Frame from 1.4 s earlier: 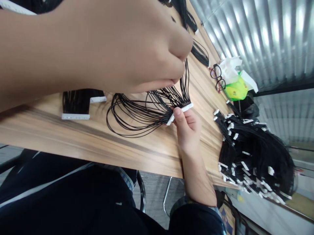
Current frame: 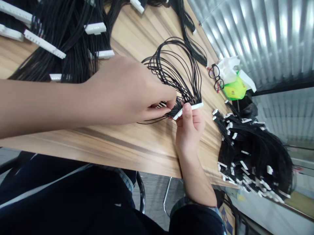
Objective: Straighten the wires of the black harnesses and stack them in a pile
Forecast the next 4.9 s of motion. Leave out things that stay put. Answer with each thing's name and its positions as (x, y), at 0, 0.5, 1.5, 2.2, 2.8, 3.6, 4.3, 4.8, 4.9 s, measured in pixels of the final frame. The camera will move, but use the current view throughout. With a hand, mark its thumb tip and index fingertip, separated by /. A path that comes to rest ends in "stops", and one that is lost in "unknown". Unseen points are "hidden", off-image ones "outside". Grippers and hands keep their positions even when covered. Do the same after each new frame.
black wire harness with white connectors: (172, 78) (170, 83) (169, 73) (163, 85) (160, 100) (172, 84) (170, 80) (169, 76) (166, 79)
left hand: (166, 102)/(158, 101) (174, 90)/(159, 102) (171, 147)/(155, 137) (175, 92)/(167, 82) (180, 98)/(165, 93) (169, 90)/(167, 104) (168, 94)/(161, 102) (171, 133)/(157, 131) (167, 148)/(150, 145)
right hand: (187, 101)/(177, 102) (182, 105)/(172, 105) (189, 101)/(179, 103) (177, 105)/(166, 108) (176, 109)/(164, 110) (187, 105)/(176, 106) (180, 106)/(169, 108) (185, 100)/(177, 104) (186, 99)/(178, 103)

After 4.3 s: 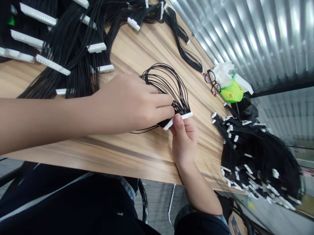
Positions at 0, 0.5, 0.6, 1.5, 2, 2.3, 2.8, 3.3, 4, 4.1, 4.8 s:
black wire harness with white connectors: (166, 89) (165, 85) (162, 88) (167, 90) (162, 82) (156, 89) (164, 89) (163, 89) (162, 87) (159, 84) (160, 91)
left hand: (164, 103)/(159, 110) (168, 139)/(156, 138) (165, 154)/(150, 152) (156, 104)/(167, 111) (168, 115)/(158, 111) (164, 183)/(149, 170) (160, 101)/(160, 108) (168, 99)/(152, 111) (164, 114)/(155, 113) (172, 140)/(158, 135) (157, 103)/(151, 110)
right hand: (177, 113)/(167, 115) (182, 106)/(175, 110) (183, 106)/(176, 109) (181, 112)/(171, 112) (175, 112)/(166, 117) (182, 109)/(174, 110) (180, 114)/(170, 113) (175, 113)/(166, 118) (173, 112)/(167, 123) (177, 108)/(170, 119) (173, 112)/(164, 119)

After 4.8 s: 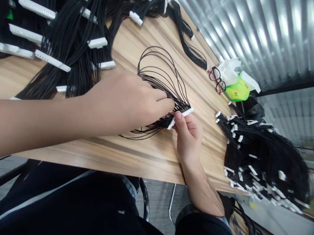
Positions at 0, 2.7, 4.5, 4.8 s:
black wire harness with white connectors: hidden hidden (197, 84) (181, 66)
right hand: (176, 111)/(166, 118) (207, 157)/(207, 149) (167, 122)/(164, 127) (170, 113)/(165, 117)

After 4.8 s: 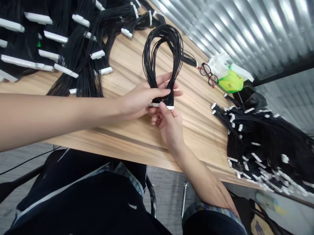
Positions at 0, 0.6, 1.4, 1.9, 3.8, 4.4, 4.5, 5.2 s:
black wire harness with white connectors: (163, 64) (177, 66) (160, 84) (191, 70) (165, 84) (167, 84) (166, 84) (180, 78)
right hand: (158, 102)/(156, 108) (163, 102)/(158, 110) (163, 106)/(155, 117) (187, 102)/(180, 111) (167, 113)/(165, 113) (166, 115)/(163, 115) (165, 115)/(162, 116) (182, 109)/(180, 110)

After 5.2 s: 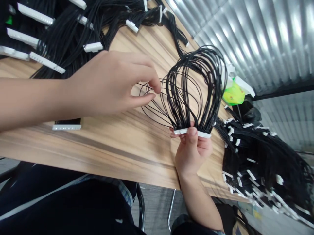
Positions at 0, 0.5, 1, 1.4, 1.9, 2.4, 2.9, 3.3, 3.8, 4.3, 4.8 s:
black wire harness with white connectors: (192, 90) (175, 87) (144, 93) (129, 109) (140, 105) (176, 97) (174, 96) (179, 92) (188, 94) (185, 90) (174, 94)
left hand: (160, 93)/(152, 90) (164, 74)/(155, 79) (162, 102)/(166, 87) (157, 122)/(151, 125) (160, 113)/(158, 110) (159, 107)/(155, 115) (164, 112)/(154, 121) (158, 146)/(141, 128) (161, 99)/(150, 101) (166, 94)/(166, 93) (159, 94)/(160, 97)
right hand: (190, 126)/(185, 124) (171, 129)/(168, 127) (154, 137)/(150, 138) (151, 148)/(147, 150) (159, 143)/(159, 140) (178, 127)/(174, 127) (172, 126)/(169, 126) (183, 122)/(178, 126) (192, 124)/(186, 125) (178, 129)/(173, 128) (178, 133)/(171, 129)

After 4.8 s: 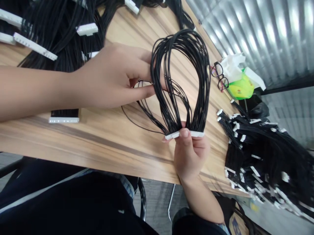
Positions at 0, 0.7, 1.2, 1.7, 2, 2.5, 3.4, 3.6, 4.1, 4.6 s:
black wire harness with white connectors: (179, 85) (187, 87) (181, 90) (176, 91) (192, 83) (192, 87) (190, 87) (194, 83) (200, 79) (194, 86)
left hand: (162, 83)/(162, 89) (150, 113)/(164, 118) (162, 105)/(159, 112) (171, 117)/(148, 112) (154, 132)/(124, 118) (167, 93)/(153, 86) (166, 95)/(153, 91) (166, 92)/(151, 89) (166, 92)/(151, 87) (159, 104)/(159, 100)
right hand: (181, 128)/(174, 124) (182, 126)/(178, 124) (179, 125)/(174, 121) (176, 123)/(173, 120) (190, 118)/(188, 119) (190, 120)/(186, 118) (185, 125)/(178, 122) (185, 127)/(176, 124) (177, 132)/(177, 124) (188, 129)/(180, 124)

